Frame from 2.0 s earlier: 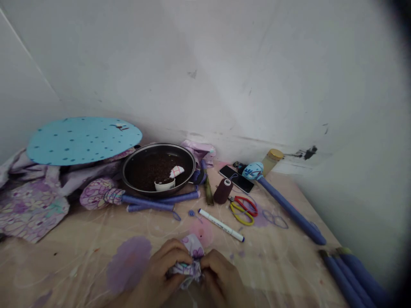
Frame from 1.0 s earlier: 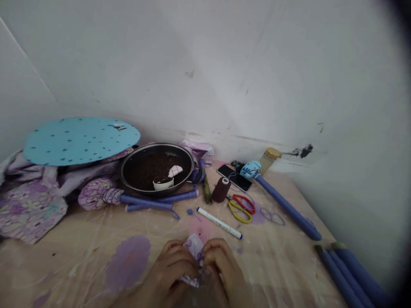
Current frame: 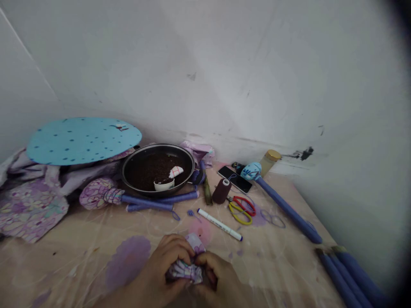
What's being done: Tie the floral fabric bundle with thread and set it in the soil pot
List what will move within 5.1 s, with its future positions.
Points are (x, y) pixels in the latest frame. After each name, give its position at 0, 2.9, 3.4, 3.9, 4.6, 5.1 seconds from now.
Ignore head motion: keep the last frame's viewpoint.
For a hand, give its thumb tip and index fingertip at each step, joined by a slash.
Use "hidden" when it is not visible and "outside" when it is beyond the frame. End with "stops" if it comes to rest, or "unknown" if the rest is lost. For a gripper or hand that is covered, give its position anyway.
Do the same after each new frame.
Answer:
small floral fabric bundle: (188, 269) (191, 268) (188, 264) (186, 271) (184, 280) (181, 289)
left hand: (191, 275)/(192, 270) (186, 271)/(190, 269) (188, 273)/(192, 264) (183, 271)/(189, 263) (180, 273)/(191, 271) (191, 252)/(185, 263)

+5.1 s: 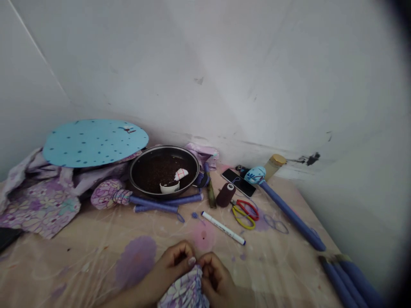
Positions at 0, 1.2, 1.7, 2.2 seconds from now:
small floral fabric bundle: (186, 289) (189, 270) stops
left hand: (197, 255)/(190, 264) (196, 269)/(196, 262) (198, 265)/(195, 261) (198, 266)/(195, 262)
right hand: (197, 280)/(197, 271) (239, 249)/(232, 244) (215, 274)/(207, 279) (212, 277)/(199, 275)

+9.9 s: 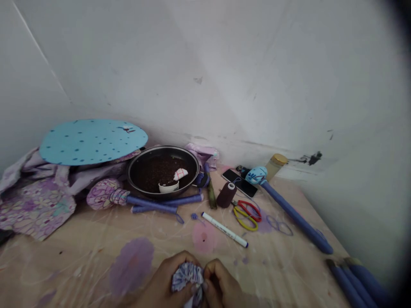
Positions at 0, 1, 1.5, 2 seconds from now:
small floral fabric bundle: (189, 281) (191, 290) stops
needle with dark thread: hidden (214, 261) (248, 244) (226, 250)
left hand: (202, 286)/(199, 281) (205, 300)/(203, 288) (204, 300)/(204, 288) (203, 302)/(204, 285)

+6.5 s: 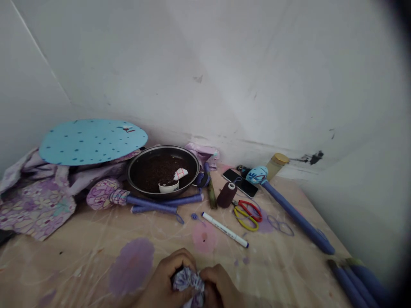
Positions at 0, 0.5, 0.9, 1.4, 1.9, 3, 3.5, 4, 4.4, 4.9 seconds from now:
left hand: (204, 288)/(193, 282) (204, 291)/(200, 284) (198, 290)/(200, 292) (194, 293)/(198, 287) (193, 293)/(194, 287) (188, 294)/(196, 282) (190, 291)/(193, 279) (182, 295)/(193, 279) (182, 296)/(194, 282) (183, 297)/(194, 284)

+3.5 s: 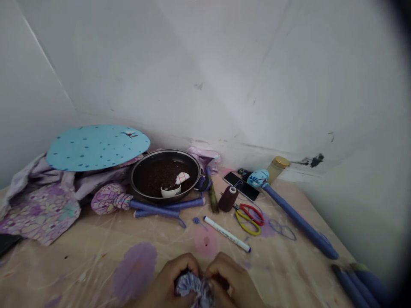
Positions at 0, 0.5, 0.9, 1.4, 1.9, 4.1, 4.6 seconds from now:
left hand: (192, 297)/(195, 284) (185, 301)/(196, 285) (185, 302)/(197, 287) (186, 302)/(197, 289) (194, 292)/(197, 277) (195, 293)/(192, 277) (197, 288)/(195, 280)
right hand: (212, 281)/(208, 284) (211, 288)/(208, 296) (212, 291)/(208, 299) (208, 288)/(205, 297) (211, 281)/(208, 290) unknown

